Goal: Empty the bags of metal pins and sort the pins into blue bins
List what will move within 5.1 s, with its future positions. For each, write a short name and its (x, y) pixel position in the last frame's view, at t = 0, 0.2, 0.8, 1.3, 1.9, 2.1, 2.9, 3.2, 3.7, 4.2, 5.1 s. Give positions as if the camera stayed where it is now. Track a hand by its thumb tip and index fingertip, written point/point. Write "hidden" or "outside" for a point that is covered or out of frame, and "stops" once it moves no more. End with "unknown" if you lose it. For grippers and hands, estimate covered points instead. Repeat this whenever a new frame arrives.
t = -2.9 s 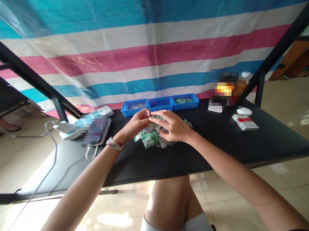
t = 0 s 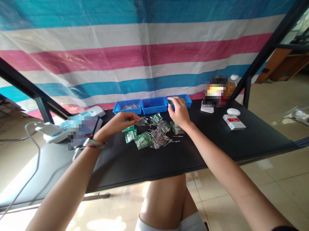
small clear plastic bag: (141, 123) (144, 121) (148, 120) (147, 121) (148, 121) (146, 118) (130, 108) hidden hidden hidden hidden
small clear plastic bag: (158, 142) (158, 142) (158, 142) (158, 142) (158, 142) (158, 142) (158, 142) (157, 142) (157, 142) (153, 120) (152, 119)
left hand: (141, 123)/(141, 121) (144, 118)/(144, 117) (147, 122)/(151, 116) (148, 119)/(145, 123) (145, 122)/(151, 119) (144, 118)/(145, 118) (124, 107)/(129, 106) (129, 111)/(132, 110) (132, 112)/(133, 114) (150, 125)/(153, 122) (144, 122)/(149, 111)
right hand: (170, 105)/(165, 99) (153, 119)/(143, 115) (147, 119)/(148, 110) (154, 121)/(143, 116) (148, 122)/(148, 119) (150, 122)/(150, 116) (161, 139)/(156, 141) (161, 138)/(153, 143) (157, 136)/(154, 138) (153, 117)/(153, 115) (151, 120)/(150, 120)

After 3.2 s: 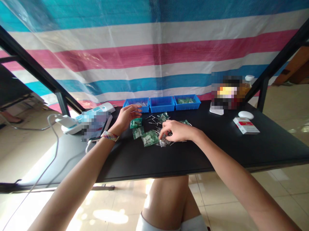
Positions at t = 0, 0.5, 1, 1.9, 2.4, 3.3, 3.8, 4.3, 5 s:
small clear plastic bag: (163, 141) (164, 140) (161, 118) (160, 117) (141, 106) (139, 106) hidden hidden hidden
small clear plastic bag: hidden hidden (163, 140) (163, 140) (163, 140) (163, 138) (164, 121) (160, 118) (158, 118)
left hand: (138, 108)/(140, 108) (140, 109)/(142, 111) (158, 122)/(161, 121) (152, 119)/(157, 109) (143, 108)/(143, 105) (141, 110)/(143, 104) (157, 124)/(162, 114) (156, 114)/(154, 115) (154, 117)/(156, 115)
right hand: (167, 137)/(160, 141) (164, 135)/(161, 136) (161, 116)/(161, 113) (159, 118)/(158, 118) (158, 136)/(158, 135) (162, 139)/(163, 143) (164, 114)/(165, 116) (164, 121)/(156, 113) (159, 117)/(158, 120)

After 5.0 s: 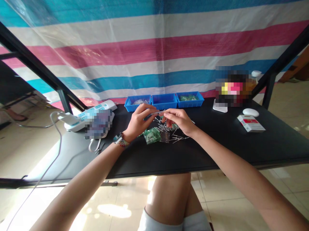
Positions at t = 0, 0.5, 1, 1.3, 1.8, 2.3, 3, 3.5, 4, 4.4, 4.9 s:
small clear plastic bag: (161, 116) (135, 103) (142, 102) hidden hidden hidden hidden hidden hidden hidden hidden
small clear plastic bag: (165, 136) (165, 136) (165, 136) (167, 136) (169, 127) (166, 112) (160, 113) (146, 106) (142, 102) hidden hidden
small green plastic bag: (152, 135) (152, 135) (152, 135) (152, 135) (152, 135) (152, 135) (152, 135) (152, 135) (152, 135) (162, 115) (160, 112)
left hand: (156, 115)/(159, 112) (139, 102)/(138, 103) (138, 105)/(136, 100) (138, 103)/(138, 97) (144, 107)/(144, 101) (162, 123)/(166, 118) (158, 114)/(159, 108) (153, 110)/(155, 108) (135, 102)/(133, 96) (154, 116)/(161, 105) (157, 111)/(157, 107)
right hand: (162, 115)/(160, 118) (166, 145)/(166, 139) (166, 142)/(166, 140) (167, 140)/(165, 139) (167, 128)/(166, 130) (167, 111)/(167, 107) (163, 114)/(161, 115) (158, 128)/(156, 126) (154, 136)/(150, 137) (165, 109)/(164, 115) (166, 116)/(161, 104)

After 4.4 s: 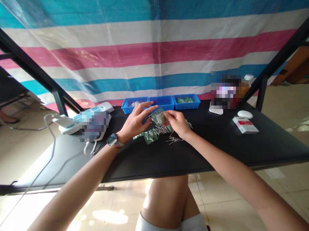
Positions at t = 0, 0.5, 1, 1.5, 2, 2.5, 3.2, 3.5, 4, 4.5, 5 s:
small green plastic bag: (159, 117) (157, 114) (160, 114) (159, 116) (157, 119) (181, 100) hidden hidden hidden hidden hidden
small green plastic bag: (151, 136) (151, 136) (151, 136) (151, 136) (151, 136) (151, 136) (148, 132) (147, 126) (155, 119) (159, 115) (153, 112)
left hand: (151, 118)/(158, 107) (154, 114)/(154, 110) (153, 118)/(156, 106) (156, 116)/(154, 115) (153, 112)/(153, 111) (156, 129)/(152, 127) (151, 137)/(148, 127) (153, 131)/(151, 124) (153, 118)/(154, 111) (151, 118)/(157, 108) (153, 113)/(152, 117)
right hand: (162, 112)/(161, 117) (163, 118)/(158, 106) (160, 114)/(159, 117) (165, 118)/(161, 114) (161, 120)/(155, 119) (182, 101)/(183, 99) (174, 107)/(171, 104) (169, 112)/(164, 109) (160, 120)/(151, 117) (159, 115)/(158, 115) (165, 116)/(154, 106)

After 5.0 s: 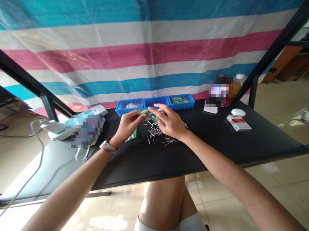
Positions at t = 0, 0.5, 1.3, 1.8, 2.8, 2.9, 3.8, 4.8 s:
small green plastic bag: (146, 114) (160, 105) (178, 100) hidden hidden hidden hidden hidden
small green plastic bag: (132, 135) (132, 135) (132, 135) (129, 135) (153, 113) (151, 114) (154, 117) (180, 100)
left hand: (147, 115)/(146, 119) (147, 115)/(148, 121) (143, 114)/(145, 118) (138, 115)/(138, 116) (149, 112)/(148, 116) (146, 113)/(147, 117) (148, 121)/(151, 116) (142, 126)/(144, 120)
right hand: (159, 118)/(148, 109) (166, 104)/(162, 103) (155, 122)/(152, 121) (131, 139)/(132, 140) (162, 113)/(155, 105) (160, 116)/(150, 107) (154, 116)/(154, 124) (185, 99)/(188, 98)

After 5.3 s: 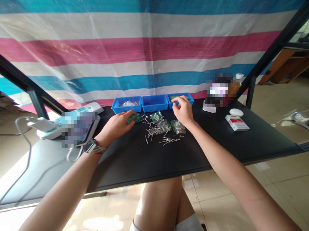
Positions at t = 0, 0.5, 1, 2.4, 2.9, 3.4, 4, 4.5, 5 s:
small green plastic bag: (135, 119) (146, 122) (150, 118) (176, 98) stops
small green plastic bag: (178, 127) (178, 127) (178, 127) (178, 127) (178, 127) (172, 115) (149, 115) stops
left hand: (134, 121)/(138, 115) (144, 116)/(146, 111) (141, 119)/(145, 109) (151, 129)/(154, 127) (150, 129)/(153, 128) (149, 127)/(152, 117) (146, 117)/(144, 112) (144, 120)/(144, 108) (145, 119)/(144, 118)
right hand: (175, 104)/(172, 103) (151, 124)/(145, 121) (150, 117)/(156, 123) (179, 99)/(179, 96) (176, 123)/(173, 123) (171, 109)/(173, 109) (157, 117)/(152, 105) (150, 116)/(149, 117) (155, 114)/(153, 107)

